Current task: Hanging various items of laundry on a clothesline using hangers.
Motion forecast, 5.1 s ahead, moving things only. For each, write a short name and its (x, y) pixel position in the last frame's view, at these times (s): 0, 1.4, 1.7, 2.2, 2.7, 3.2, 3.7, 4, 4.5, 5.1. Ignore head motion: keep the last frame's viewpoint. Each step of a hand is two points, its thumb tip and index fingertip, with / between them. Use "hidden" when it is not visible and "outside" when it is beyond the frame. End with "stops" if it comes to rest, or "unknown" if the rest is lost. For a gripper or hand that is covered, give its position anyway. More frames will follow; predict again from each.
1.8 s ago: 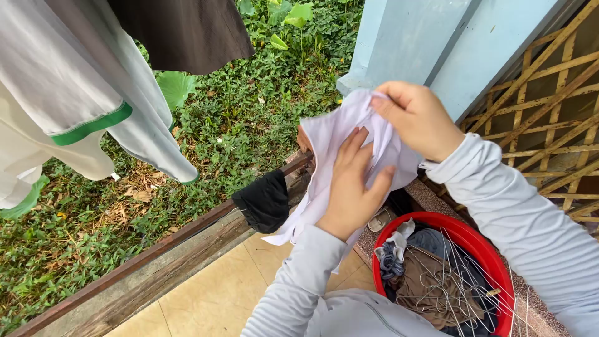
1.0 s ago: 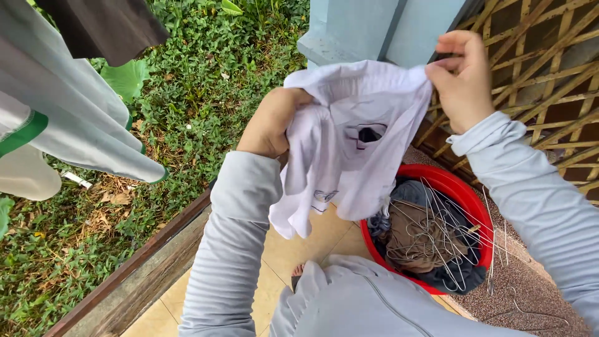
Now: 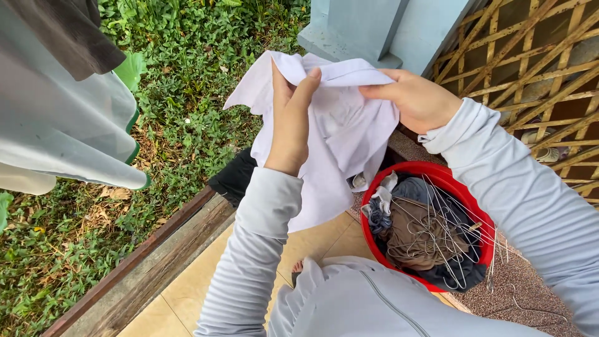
white collared shirt: (323, 131) (355, 145) (360, 145) (340, 153) (341, 189) (426, 290) (426, 307) (444, 298) (488, 286) (468, 244)
wire hanger: (499, 248) (499, 248) (499, 248) (499, 248) (499, 248) (499, 248) (499, 248) (499, 248) (499, 248) (544, 251)
left hand: (315, 73)/(299, 48) (371, 141)/(387, 142) (290, 133)/(292, 119) (294, 139)/(270, 88) (326, 147)/(331, 145) (400, 288)/(420, 271) (412, 295)/(416, 291) (423, 291)/(427, 281) (468, 288)/(467, 270) (467, 244)/(448, 228)
right hand: (363, 88)/(344, 79) (395, 89)/(369, 85) (445, 79)/(421, 71) (396, 96)/(356, 94) (365, 191)/(376, 148) (509, 288)/(501, 267) outside outside (576, 292)/(569, 286) (556, 240)/(559, 245)

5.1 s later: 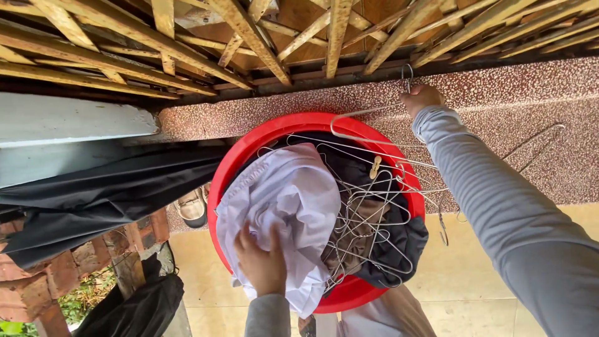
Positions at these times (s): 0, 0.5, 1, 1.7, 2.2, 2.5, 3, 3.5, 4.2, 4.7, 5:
white collared shirt: (281, 220) (295, 218) (256, 305) outside outside outside outside hidden hidden hidden hidden
wire hanger: (398, 117) (416, 112) (341, 287) hidden hidden hidden outside hidden hidden hidden hidden
left hand: (274, 227)/(245, 222) (244, 202)/(240, 200) (198, 306)/(214, 289) outside unknown
right hand: (399, 95)/(408, 96) (403, 103)/(411, 102) (367, 271)/(355, 264) outside unknown

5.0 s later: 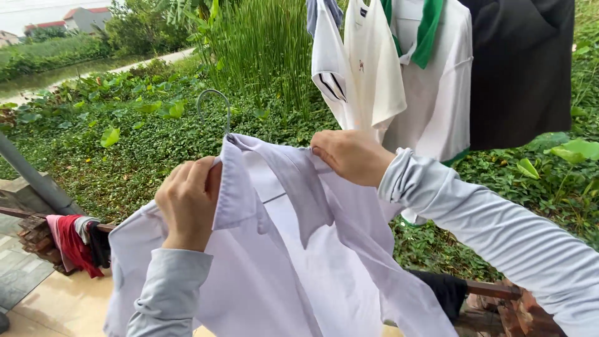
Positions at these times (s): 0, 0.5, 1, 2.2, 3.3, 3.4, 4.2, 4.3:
white collared shirt: (281, 243) (304, 199) (293, 169) (300, 136) (299, 118) (293, 121) (283, 119) (284, 120)
wire hanger: (243, 178) (254, 141) (226, 92) (139, 29) stops
left hand: (218, 161)/(214, 161) (215, 156)/(206, 145) (254, 123)/(241, 96) (272, 111)/(267, 120) (256, 105)/(248, 90) (259, 96)/(255, 87) (236, 116)/(234, 113) (236, 118)/(235, 115)
right hand: (316, 155)/(314, 147) (304, 109)/(308, 106) (282, 74)/(290, 76) (266, 64)/(257, 41) (291, 139)/(302, 136) (283, 143)/(291, 143) (248, 116)/(253, 110) (250, 116)/(254, 110)

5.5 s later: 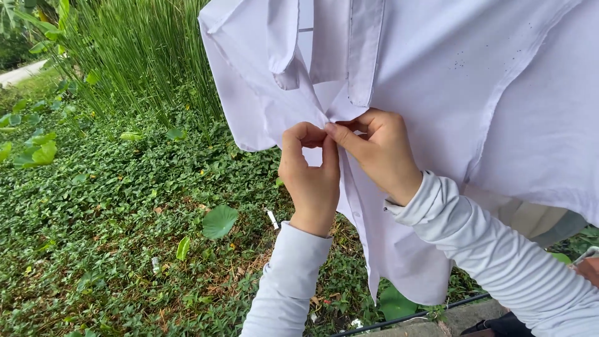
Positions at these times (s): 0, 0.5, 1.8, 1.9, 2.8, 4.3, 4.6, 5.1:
white collared shirt: (384, 117) (380, 120) outside stops
left hand: (329, 134)/(316, 130) (339, 140)/(333, 140) outside outside outside outside outside outside
right hand: (333, 128)/(330, 124) (350, 131)/(341, 131) outside outside outside outside outside outside

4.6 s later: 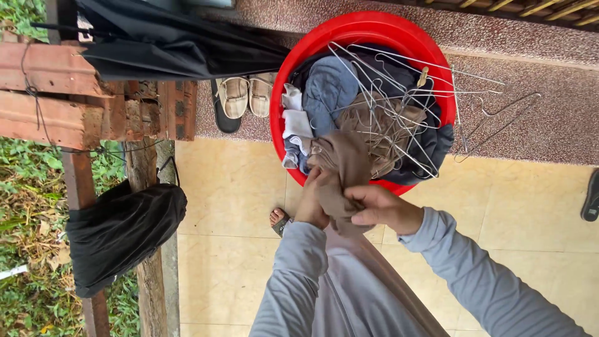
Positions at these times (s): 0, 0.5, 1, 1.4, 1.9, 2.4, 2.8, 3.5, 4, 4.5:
brown shorts with red stripe: (339, 178) (237, 327) outside outside outside outside outside outside outside outside
left hand: (329, 170)/(328, 165) (332, 233)/(337, 213) outside outside unknown
right hand: (357, 220)/(342, 210) (361, 146)/(321, 152) (88, 181)/outside outside outside outside unknown

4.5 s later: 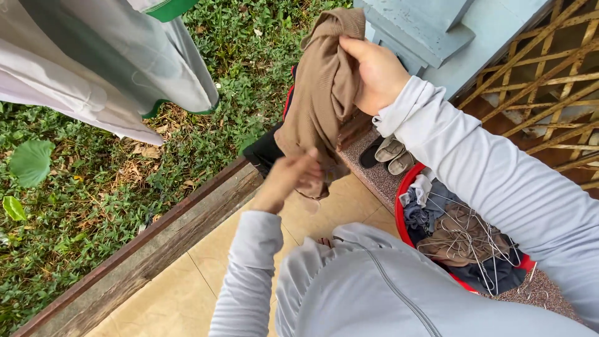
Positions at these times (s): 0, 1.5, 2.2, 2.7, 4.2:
brown shorts with red stripe: (320, 98) (355, 163) (380, 151) (390, 175) (385, 236)
left hand: (313, 153)/(313, 167) (308, 135)/(312, 128) (388, 125)/(406, 122) (355, 125)/(362, 122) (402, 231)/(401, 225)
right hand: (342, 37)/(321, 43) (427, 146)/(412, 144) (380, 149)/(371, 140) (485, 183)/(483, 175) (413, 262)/(400, 259)

